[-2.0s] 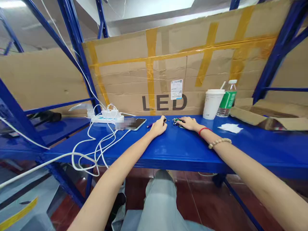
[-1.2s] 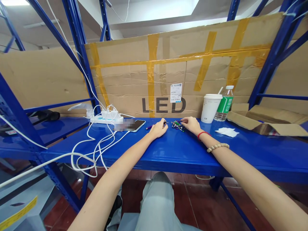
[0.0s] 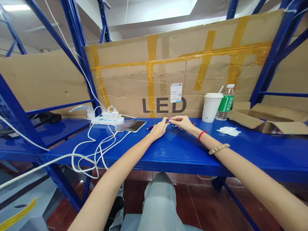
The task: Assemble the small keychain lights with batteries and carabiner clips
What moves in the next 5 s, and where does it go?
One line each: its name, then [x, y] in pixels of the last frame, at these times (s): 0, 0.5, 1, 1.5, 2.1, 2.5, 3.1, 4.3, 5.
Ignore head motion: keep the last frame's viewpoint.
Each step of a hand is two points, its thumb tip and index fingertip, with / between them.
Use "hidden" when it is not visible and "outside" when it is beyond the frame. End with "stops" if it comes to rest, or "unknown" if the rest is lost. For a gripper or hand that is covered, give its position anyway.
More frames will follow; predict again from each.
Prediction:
right hand: [170, 121]/[169, 119] [169, 124]/[168, 122] [170, 127]/[170, 127] [170, 126]/[172, 128] [169, 124]/[170, 127] [169, 124]/[169, 125] [170, 125]/[169, 124] [170, 124]/[170, 124] [169, 121]/[172, 124]

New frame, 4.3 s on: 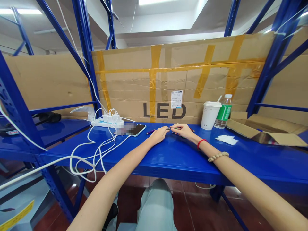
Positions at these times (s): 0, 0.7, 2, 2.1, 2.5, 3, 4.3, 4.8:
right hand: [170, 129]/[170, 130] [169, 126]/[172, 130] [171, 132]/[173, 132] [171, 131]/[173, 132] [169, 128]/[171, 131] [182, 128]/[183, 131] [176, 129]/[174, 128] [179, 128]/[176, 128]

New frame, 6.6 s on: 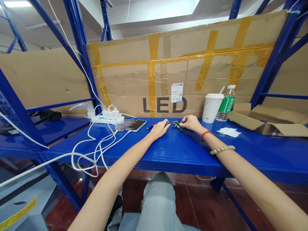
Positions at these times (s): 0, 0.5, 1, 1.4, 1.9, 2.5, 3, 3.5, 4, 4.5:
small metal carabiner clip: [180, 123] [173, 120] stops
right hand: [180, 125]/[181, 124] [173, 121]/[171, 119] [172, 122]/[171, 121] [171, 122]/[170, 120] [171, 124]/[169, 121] [171, 124]/[170, 124] [170, 124]/[171, 125] [169, 121]/[171, 125] [171, 122]/[169, 120] [172, 124]/[170, 122]

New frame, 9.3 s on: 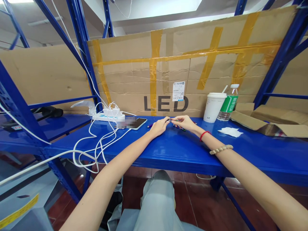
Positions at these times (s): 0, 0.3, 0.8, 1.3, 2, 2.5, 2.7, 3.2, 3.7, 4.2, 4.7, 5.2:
right hand: [171, 122]/[170, 121] [171, 125]/[172, 124] [171, 125]/[173, 127] [170, 124]/[174, 126] [170, 123]/[173, 127] [171, 126]/[172, 128] [170, 126]/[172, 128] [170, 126]/[172, 127] [169, 125]/[173, 127] [170, 124]/[169, 121] stops

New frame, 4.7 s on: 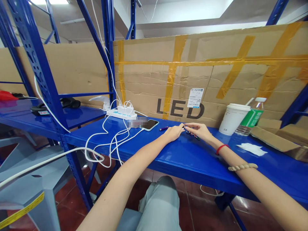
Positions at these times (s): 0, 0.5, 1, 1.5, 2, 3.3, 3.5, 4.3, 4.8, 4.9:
right hand: [185, 128]/[183, 125] [186, 129]/[184, 126] [187, 129]/[185, 125] [187, 128]/[185, 124] [188, 129]/[186, 127] [187, 130]/[188, 132] stops

